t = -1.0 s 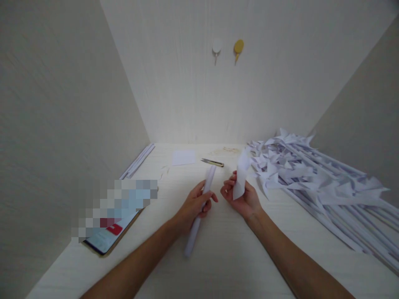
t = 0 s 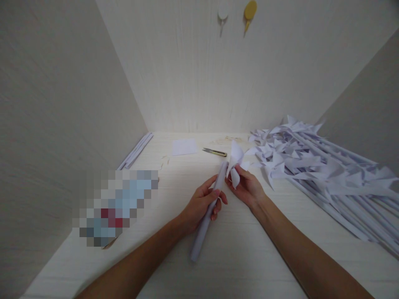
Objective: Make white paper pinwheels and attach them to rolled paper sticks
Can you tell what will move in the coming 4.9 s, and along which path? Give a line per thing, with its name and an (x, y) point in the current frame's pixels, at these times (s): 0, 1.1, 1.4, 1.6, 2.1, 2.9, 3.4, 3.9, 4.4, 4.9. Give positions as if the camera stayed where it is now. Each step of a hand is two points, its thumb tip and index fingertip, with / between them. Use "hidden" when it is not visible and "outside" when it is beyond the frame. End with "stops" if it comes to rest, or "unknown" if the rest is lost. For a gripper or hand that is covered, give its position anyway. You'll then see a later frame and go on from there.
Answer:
white paper pinwheel head: (236, 163) (186, 151) (202, 140) (255, 119) (290, 114) (286, 126) hidden hidden hidden hidden
rolled white paper stick: (210, 209) (208, 192) (221, 181) (283, 162) (326, 141) (322, 148) hidden hidden hidden hidden
left hand: (223, 189)/(223, 174) (202, 172)/(203, 170) (210, 175)/(209, 171) (212, 178)/(209, 173) (213, 181)/(211, 176) (212, 181)/(210, 177) (209, 178)/(210, 176) (192, 152)/(191, 152) stops
right hand: (232, 163)/(233, 166) (205, 194)/(218, 201) (224, 196)/(233, 199) (279, 175)/(291, 168) (323, 141)/(328, 141) (300, 135)/(303, 137) (226, 154)/(225, 158) (214, 155)/(213, 158) stops

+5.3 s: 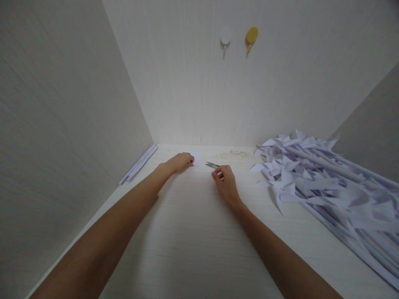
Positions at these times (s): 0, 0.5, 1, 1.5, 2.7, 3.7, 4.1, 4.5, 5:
square white paper sheet: (191, 159) (192, 159) (192, 150) (213, 199) (214, 190) (200, 196) (214, 217) (222, 237) (222, 234)
left hand: (192, 164)/(192, 166) (192, 163)/(191, 166) (188, 149)/(190, 150) (202, 183)/(189, 188) (200, 197)/(199, 200) (202, 190)/(203, 193) (216, 206)/(215, 212) (224, 223)/(223, 232) (218, 219)/(210, 229)
right hand: (215, 173)/(215, 175) (214, 173)/(214, 175) (215, 171)/(216, 174) (241, 187)/(240, 191) (233, 204)/(235, 199) (210, 217)/(219, 225) (233, 197)/(221, 196) (230, 206)/(224, 202) (228, 204)/(228, 207)

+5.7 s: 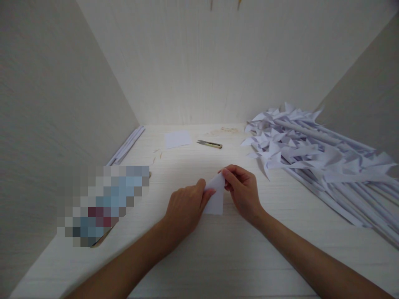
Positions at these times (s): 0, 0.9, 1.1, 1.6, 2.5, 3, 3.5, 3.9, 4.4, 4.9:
square white paper sheet: (216, 196) (215, 196) (215, 196) (212, 180) (191, 174) (190, 175) (189, 174) (187, 176) stops
left hand: (212, 188)/(202, 194) (212, 189)/(203, 193) (213, 190)/(204, 193) (200, 172)/(197, 175) (176, 156)/(182, 158) (174, 157)/(181, 159) (174, 157)/(179, 158) (175, 153)/(179, 159) (178, 154)/(180, 158) (175, 152)/(179, 159)
right hand: (221, 171)/(220, 176) (217, 171)/(219, 181) (217, 172)/(219, 181) (228, 162)/(229, 170) (212, 177)/(214, 178) (212, 177)/(213, 179) (211, 180)/(213, 184) (209, 184)/(215, 191) (210, 179)/(216, 187) (208, 183)/(219, 192)

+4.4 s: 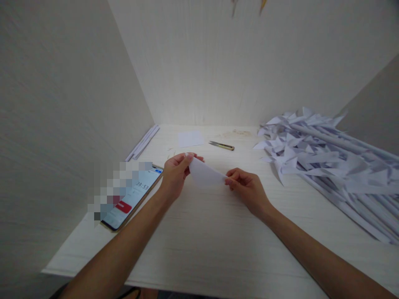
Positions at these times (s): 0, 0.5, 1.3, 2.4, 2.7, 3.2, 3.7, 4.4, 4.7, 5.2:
square white paper sheet: (204, 174) (203, 176) (216, 176) (234, 193) (232, 193) (237, 195) (252, 181) (226, 170) (226, 167) (223, 181)
left hand: (196, 153)/(196, 157) (193, 150)/(195, 158) (203, 157)/(201, 163) (226, 184)/(222, 193) (224, 185)/(220, 194) (226, 183)/(219, 193) (215, 176)/(212, 187) (210, 169)/(202, 185) (203, 162)/(197, 184) (215, 183)/(222, 181)
right hand: (225, 179)/(230, 187) (223, 183)/(234, 192) (238, 166)/(242, 173) (233, 170)/(233, 179) (237, 167)/(241, 173) (237, 167)/(247, 177) (258, 154)/(267, 166) (228, 180)/(231, 187) (230, 178)/(236, 185) (231, 180)/(232, 185)

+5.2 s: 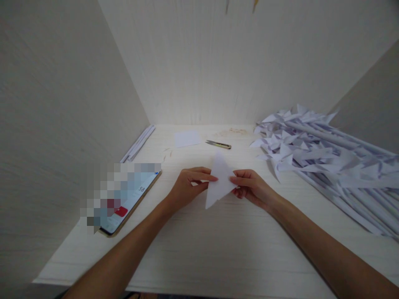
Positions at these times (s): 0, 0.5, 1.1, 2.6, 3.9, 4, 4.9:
square white paper sheet: (219, 180) (223, 184) (226, 197) (222, 192) (222, 199) (223, 194) (219, 181)
left hand: (212, 183)/(219, 181) (220, 182)/(218, 188) (227, 189)/(216, 190) (220, 183)/(218, 184) (222, 187)/(220, 189) (222, 184)/(219, 187) (213, 171)/(213, 177)
right hand: (227, 180)/(229, 184) (222, 181)/(223, 178) (235, 182)/(229, 178) (222, 178)/(225, 178) (222, 180)/(228, 190) (226, 177)/(233, 188) (231, 171)/(232, 183)

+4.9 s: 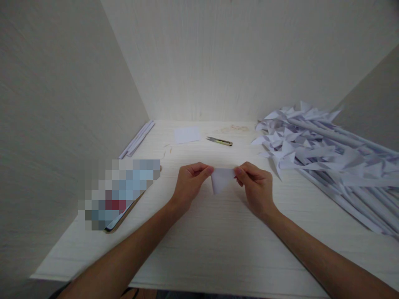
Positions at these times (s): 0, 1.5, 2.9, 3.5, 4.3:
square white paper sheet: (221, 178) (226, 166) (191, 162) stops
small metal thread snips: (220, 141) (220, 141) (217, 141) (217, 139) (207, 161)
left hand: (215, 168)/(215, 174) (217, 172)/(212, 183) (194, 155)/(199, 154) (200, 154)/(199, 158) (200, 156)/(201, 158)
right hand: (233, 168)/(234, 180) (239, 161)/(239, 174) (218, 140)/(219, 139) (217, 139)/(220, 139) (209, 149)/(204, 163)

